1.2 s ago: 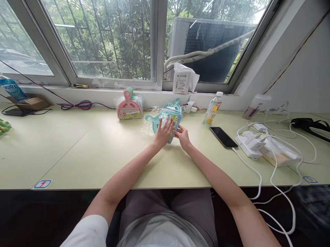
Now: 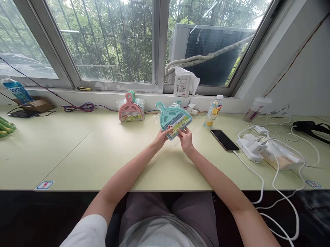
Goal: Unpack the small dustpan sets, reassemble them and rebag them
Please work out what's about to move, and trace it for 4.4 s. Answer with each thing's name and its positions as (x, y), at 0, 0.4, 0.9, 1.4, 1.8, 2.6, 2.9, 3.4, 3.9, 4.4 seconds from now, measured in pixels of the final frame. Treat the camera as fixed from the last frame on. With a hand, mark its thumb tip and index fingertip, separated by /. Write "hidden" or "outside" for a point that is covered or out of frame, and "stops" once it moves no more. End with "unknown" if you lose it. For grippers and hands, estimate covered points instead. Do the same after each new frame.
bagged teal dustpan and brush set: (174, 119) (175, 119) (165, 126) (173, 130) (170, 130) (174, 122) (161, 119) (127, 111) (129, 111) (131, 110)
small teal dustpan: (176, 106) (176, 106) (176, 106) (176, 106) (176, 106) (176, 106) (176, 106) (176, 106) (176, 106) (164, 104)
left hand: (174, 128)/(172, 125) (174, 128)/(173, 126) (159, 130)/(161, 128) (165, 135)/(168, 132) (163, 134)/(166, 133) (164, 127)/(164, 124) (149, 124)/(150, 125) (119, 120)/(119, 120) (120, 118)/(120, 117) (119, 116)/(111, 112)
right hand: (179, 128)/(180, 125) (179, 127)/(181, 124) (182, 132)/(180, 128) (193, 124)/(190, 121) (181, 130)/(179, 130) (181, 130)/(184, 128) (168, 127)/(170, 123) (139, 119)/(138, 113) (140, 118)/(142, 115) (174, 114)/(180, 112)

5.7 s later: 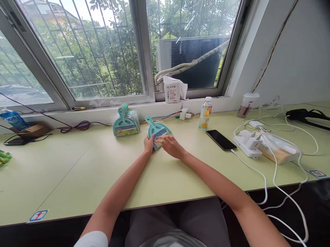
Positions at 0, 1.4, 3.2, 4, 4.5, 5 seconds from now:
small teal dustpan: (158, 132) (180, 125) (164, 139) (171, 146) (155, 144) (155, 147)
small teal brush with blue bristles: (160, 134) (182, 126) (166, 140) (176, 144) (191, 143) (193, 144)
colorful paper label strip: (162, 139) (185, 128) (218, 137) stops
clear plastic bag: (159, 132) (127, 125) (112, 149) stops
right hand: (162, 145)/(158, 143) (187, 128)/(189, 125) (209, 125)/(202, 129) (172, 134)/(175, 136) (189, 135)/(192, 136) (190, 136)/(194, 136)

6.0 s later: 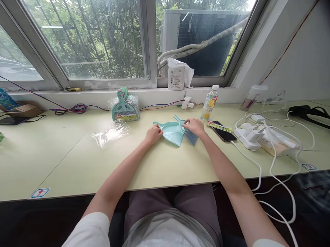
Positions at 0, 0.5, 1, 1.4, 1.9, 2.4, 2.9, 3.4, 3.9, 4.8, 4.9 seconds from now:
small teal dustpan: (172, 132) (181, 138) (181, 137) (182, 137) (177, 128) (159, 123) (164, 123) (162, 122) (162, 122) (166, 120) (166, 120)
small teal brush with blue bristles: (188, 132) (184, 139) (184, 138) (184, 139) (177, 130) (160, 125) (164, 126) (163, 122) (163, 123) (166, 120) (167, 120)
colorful paper label strip: (221, 128) (221, 128) (221, 128) (221, 128) (221, 128) (222, 128) (168, 123) (166, 125) (166, 126) (169, 125) (169, 125)
left hand: (163, 130)/(161, 136) (165, 135)/(168, 130) (164, 134)/(167, 134) (163, 134)/(166, 135) (169, 125)/(167, 118) (155, 123)/(153, 122) (160, 123)/(161, 121) (161, 124)/(159, 121) (160, 128)/(156, 120) (154, 119)/(158, 120) (148, 118)/(146, 116)
right hand: (183, 125)/(185, 124) (175, 134)/(176, 132) (175, 134)/(176, 132) (175, 135)/(175, 134) (174, 121)/(176, 121) (204, 126)/(206, 122) (170, 127)/(162, 123) (164, 132)/(161, 130) (161, 134)/(161, 133) (171, 126)/(173, 123) (172, 126)/(174, 123)

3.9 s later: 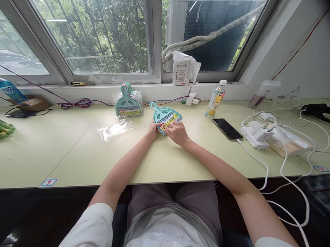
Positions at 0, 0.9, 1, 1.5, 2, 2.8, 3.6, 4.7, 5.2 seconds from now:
small teal dustpan: (166, 118) (169, 116) (170, 116) (172, 117) (189, 112) (192, 112) (193, 113) (181, 122) (174, 119)
small teal brush with blue bristles: (167, 119) (170, 116) (170, 116) (173, 117) (190, 112) (193, 112) (194, 114) (181, 122) (175, 119)
colorful paper label strip: (170, 121) (173, 121) (173, 121) (175, 121) (192, 116) (197, 115) (197, 116) (186, 122) (179, 122)
clear plastic bag: (114, 129) (114, 129) (114, 129) (133, 126) (164, 123) (171, 125) (175, 128) (155, 114) (159, 104)
left hand: (163, 124)/(159, 115) (158, 114)/(161, 115) (151, 113)/(150, 112) (152, 127)/(157, 121) (161, 131)/(170, 130) (174, 132)/(176, 135) (167, 130)/(163, 131) (153, 119)/(154, 119) (158, 115)/(148, 106)
right hand: (165, 130)/(164, 129) (175, 123)/(177, 120) (175, 122)/(178, 119) (177, 121)/(179, 118) (195, 117)/(197, 113) (198, 117)/(200, 112) (198, 118)/(200, 113) (189, 123)/(189, 119) (181, 123)/(183, 120)

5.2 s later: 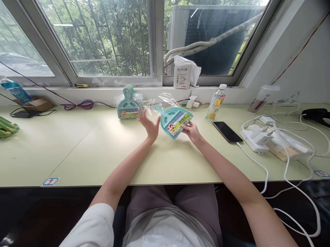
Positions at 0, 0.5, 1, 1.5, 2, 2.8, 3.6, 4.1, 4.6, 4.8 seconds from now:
small teal dustpan: (175, 121) (178, 115) (179, 114) (177, 114) (182, 113) (185, 110) (179, 114) (175, 117) (170, 121) (171, 122)
small teal brush with blue bristles: (175, 121) (179, 116) (179, 116) (178, 115) (183, 116) (186, 113) (179, 116) (176, 118) (170, 123) (172, 124)
colorful paper label strip: (179, 124) (182, 121) (184, 121) (181, 122) (184, 123) (188, 119) (182, 122) (178, 124) (171, 126) (173, 127)
clear plastic bag: (160, 106) (168, 110) (172, 110) (173, 111) (177, 112) (182, 109) (179, 116) (175, 120) (170, 122) (171, 123)
left hand: (159, 117)/(150, 108) (166, 118)/(171, 119) (175, 124)/(176, 123) (171, 125)/(166, 119) (175, 127)/(168, 117) (183, 132)/(180, 122) (174, 124)/(177, 121) (173, 127)/(173, 123) (164, 125)/(166, 124) (166, 126)/(169, 126)
right hand: (181, 125)/(183, 122) (184, 122)/(186, 119) (184, 122)/(187, 119) (182, 123)/(185, 121) (193, 116)/(189, 118) (189, 119)/(192, 116) (184, 122)/(185, 120) (184, 122)/(182, 125) stops

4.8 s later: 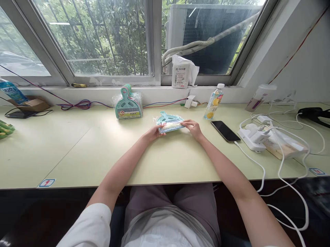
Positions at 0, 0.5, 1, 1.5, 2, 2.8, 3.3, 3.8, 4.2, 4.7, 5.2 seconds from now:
small teal dustpan: (170, 122) (172, 118) (173, 120) (178, 116) (154, 113) (126, 109) stops
small teal brush with blue bristles: (170, 123) (172, 119) (174, 121) (178, 118) (154, 116) (126, 111) stops
colorful paper label strip: (171, 127) (174, 125) (175, 126) (178, 124) (154, 121) (127, 115) stops
clear plastic bag: (170, 123) (172, 118) (173, 120) (178, 117) (154, 114) (126, 109) stops
left hand: (165, 126)/(168, 125) (168, 128)/(169, 127) (169, 132)/(170, 129) (169, 128)/(168, 123) (142, 122)/(143, 122) (118, 118)/(116, 116) (117, 119)/(111, 117) (118, 123)/(118, 125) (160, 128)/(162, 127) (158, 128)/(160, 127) (151, 126)/(155, 125)
right hand: (183, 123)/(181, 123) (184, 122)/(182, 119) (183, 124)/(185, 118) (186, 124)/(190, 122) (165, 124)/(168, 122) (139, 115)/(140, 113) (143, 114)/(143, 113) (170, 123)/(168, 123) (170, 126)/(169, 125) (169, 127)/(167, 126) (170, 128)/(167, 127)

